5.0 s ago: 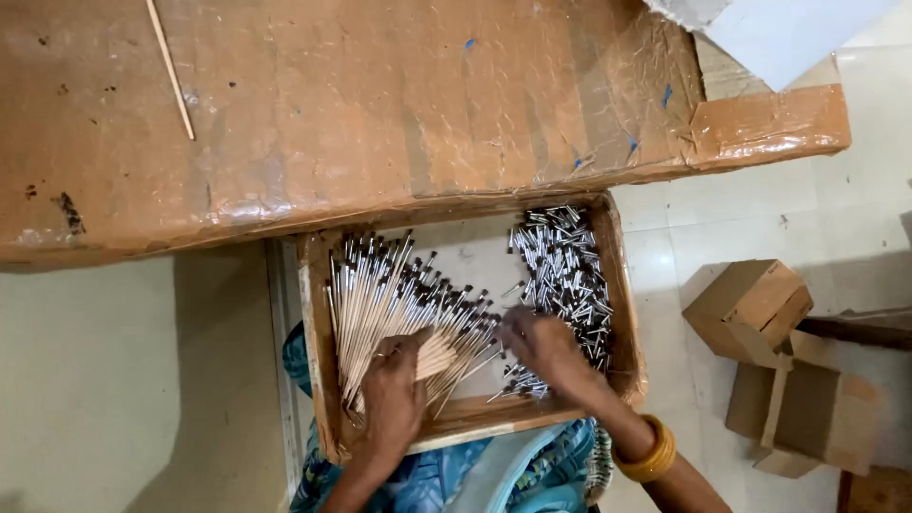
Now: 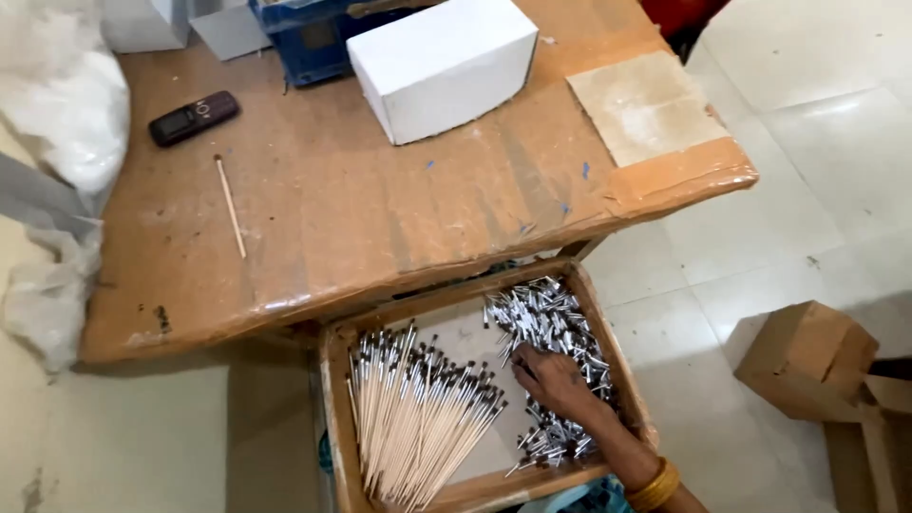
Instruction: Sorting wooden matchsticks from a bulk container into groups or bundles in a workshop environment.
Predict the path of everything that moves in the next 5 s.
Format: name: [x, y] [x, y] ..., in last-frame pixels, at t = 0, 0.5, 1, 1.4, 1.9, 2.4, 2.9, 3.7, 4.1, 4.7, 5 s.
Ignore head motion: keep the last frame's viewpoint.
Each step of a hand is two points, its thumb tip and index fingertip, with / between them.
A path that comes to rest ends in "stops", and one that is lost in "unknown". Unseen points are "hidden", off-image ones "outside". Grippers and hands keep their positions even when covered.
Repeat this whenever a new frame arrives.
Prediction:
bundle of wooden sticks: hidden hidden [433, 411] [442, 408] [451, 409] [452, 410] [446, 411] [443, 412] [446, 414] [467, 439] [433, 452]
metal brush tip: hidden hidden hidden hidden hidden hidden hidden [504, 369] [500, 374] [492, 400] hidden
right hand: [516, 372]/[519, 364] [522, 377]/[526, 368] [525, 378]/[528, 369] [521, 374]/[526, 365] [520, 376]/[524, 366] [519, 375]/[522, 366] [519, 371]/[523, 365] [512, 367]/[510, 370] [510, 362]/[506, 367] [498, 395]/[497, 406] [496, 340]/[494, 332]

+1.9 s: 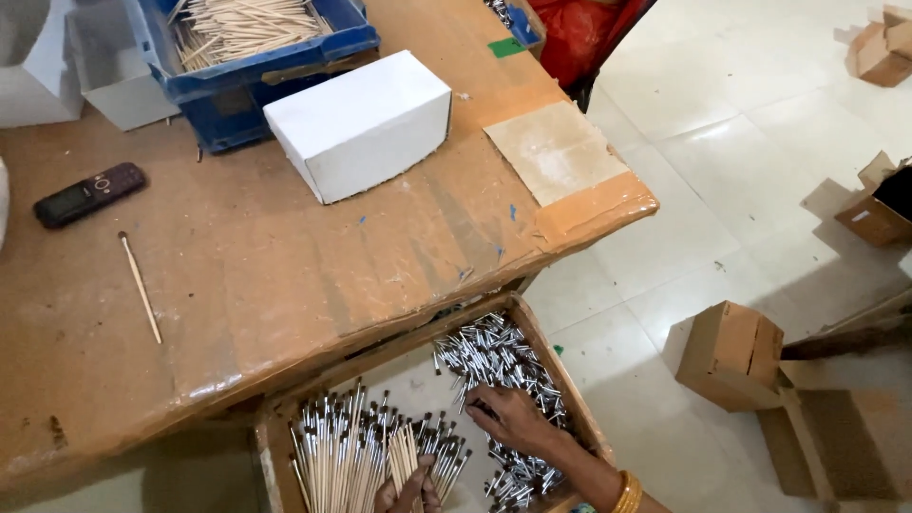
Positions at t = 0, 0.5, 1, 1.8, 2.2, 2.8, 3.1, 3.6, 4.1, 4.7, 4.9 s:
bundle of wooden sticks: [405, 462] [406, 463] [401, 464] [396, 468] [400, 470] [425, 493] outside [382, 503] [399, 488] [411, 492] [383, 512]
metal brush tip: hidden hidden hidden [452, 410] [449, 416] [445, 445] hidden hidden hidden hidden hidden
metal brush tip: hidden hidden hidden hidden hidden hidden hidden [423, 359] [441, 419] hidden hidden
left hand: [419, 471]/[430, 463] [420, 471]/[428, 462] [422, 471]/[419, 451] [423, 477]/[426, 458] [425, 481]/[432, 460] outside/[417, 472] [403, 507]/[413, 498] [400, 496]/[402, 477] [421, 482]/[430, 470] outside/[402, 478] [397, 508]/[403, 498]
right hand: [470, 414]/[472, 402] [468, 413]/[470, 403] [468, 409]/[471, 401] [460, 407]/[458, 410] [457, 403]/[454, 408] [450, 439]/[451, 450] [441, 381]/[438, 372] [423, 371]/[427, 367] [444, 398]/[446, 408] [459, 427]/[447, 409] [473, 405]/[452, 390]

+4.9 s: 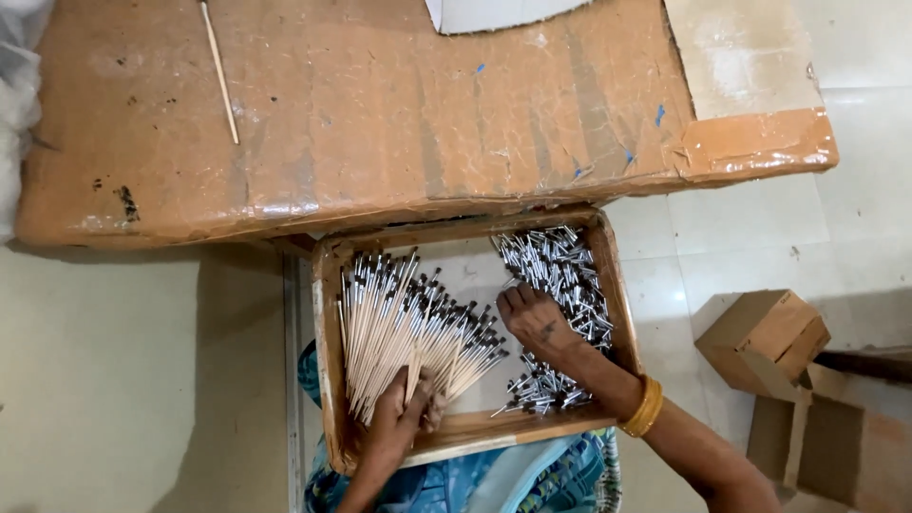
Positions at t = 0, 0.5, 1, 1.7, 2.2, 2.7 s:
bundle of wooden sticks: [415, 379] [437, 365] [444, 364] [415, 362] [440, 349] [453, 372]
metal brush tip: hidden [518, 290] [508, 323] hidden hidden hidden
metal brush tip: hidden hidden hidden hidden [502, 323] [485, 337]
left hand: [429, 381]/[435, 373] [462, 374]/[470, 353] [466, 370]/[478, 359] [426, 375]/[434, 365] [459, 368]/[471, 352] [443, 390]/[446, 354]
right hand: [527, 317]/[511, 295] [523, 296]/[522, 288] [513, 316]/[509, 324] [512, 300]/[510, 287] [512, 315]/[508, 318] [496, 337]/[487, 334]

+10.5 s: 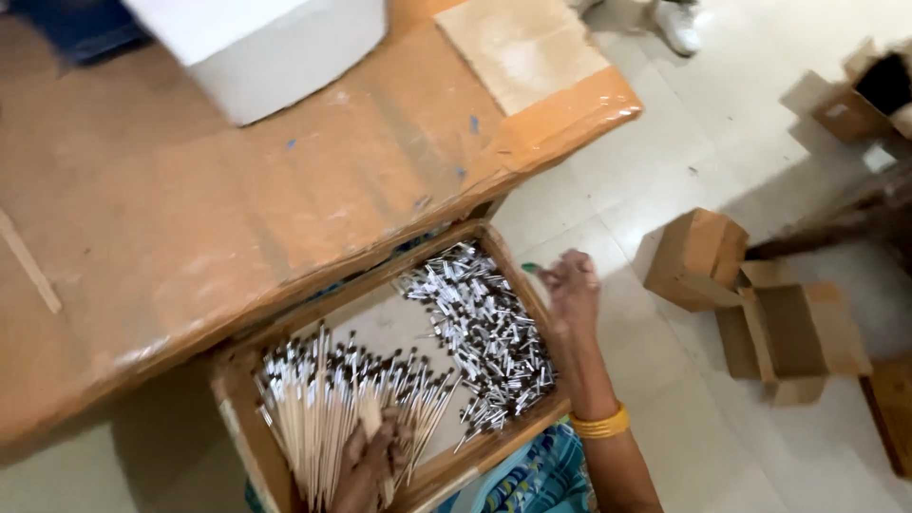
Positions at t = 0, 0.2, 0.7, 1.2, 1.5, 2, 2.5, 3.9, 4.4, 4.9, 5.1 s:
bundle of wooden sticks: [373, 427] [375, 427] [360, 438] [372, 428] [377, 431] [356, 441] [375, 429] [375, 427] [387, 423] [363, 433] [374, 424]
metal brush tip: hidden hidden hidden hidden hidden hidden hidden hidden hidden [393, 330] [407, 355]
left hand: [380, 426]/[391, 413] [386, 438]/[396, 429] [374, 436]/[384, 425] [393, 424]/[404, 403] [401, 427]/[410, 417] [371, 442]/[377, 425] [395, 426]/[405, 406] [390, 424]/[401, 405] [388, 438]/[384, 414] [374, 426]/[378, 411] [385, 417]/[396, 397]
right hand: [567, 257]/[567, 266] [523, 267]/[528, 243] [391, 304]/[393, 304] [422, 342]/[419, 347] [423, 364]/[423, 370] [440, 336]/[429, 330] [421, 348]/[419, 352] [414, 346]/[414, 352] [400, 358]/[407, 358] [397, 329]/[399, 324] [408, 339]/[408, 344]

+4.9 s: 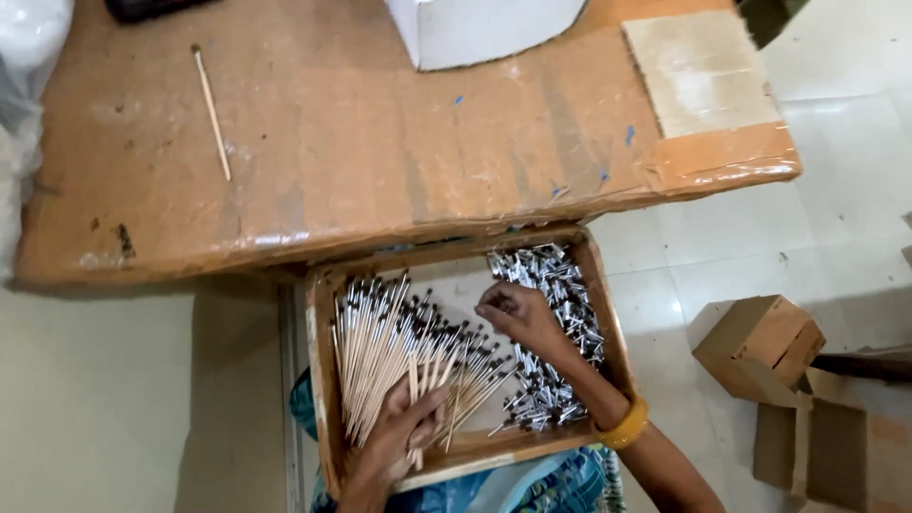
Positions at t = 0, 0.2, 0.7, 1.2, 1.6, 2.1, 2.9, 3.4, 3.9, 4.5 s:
bundle of wooden sticks: [425, 390] [441, 387] [446, 383] [407, 396] [424, 393] [442, 394] [418, 388] [440, 387] [407, 397] [442, 390]
metal brush tip: [480, 308] [490, 337] [483, 348] hidden hidden hidden hidden hidden hidden hidden
metal brush tip: hidden hidden hidden hidden [495, 299] [495, 351] hidden hidden hidden hidden
metal brush tip: hidden hidden hidden hidden hidden hidden [480, 268] [488, 341] hidden hidden
left hand: [438, 389]/[442, 376] [454, 385]/[466, 370] [458, 391]/[461, 376] [417, 404]/[428, 391] [435, 392]/[442, 376] [457, 389]/[466, 385] [425, 387]/[431, 372] [454, 379]/[464, 373] [419, 397]/[426, 388] [448, 386]/[464, 374]
right hand: [485, 309]/[487, 305] [497, 323]/[493, 327] [480, 337]/[482, 344] [501, 283]/[492, 266] [496, 300]/[501, 297] [497, 337]/[493, 343] [478, 293]/[475, 283] [490, 328]/[490, 334] [479, 291]/[482, 286] [487, 323]/[487, 327]

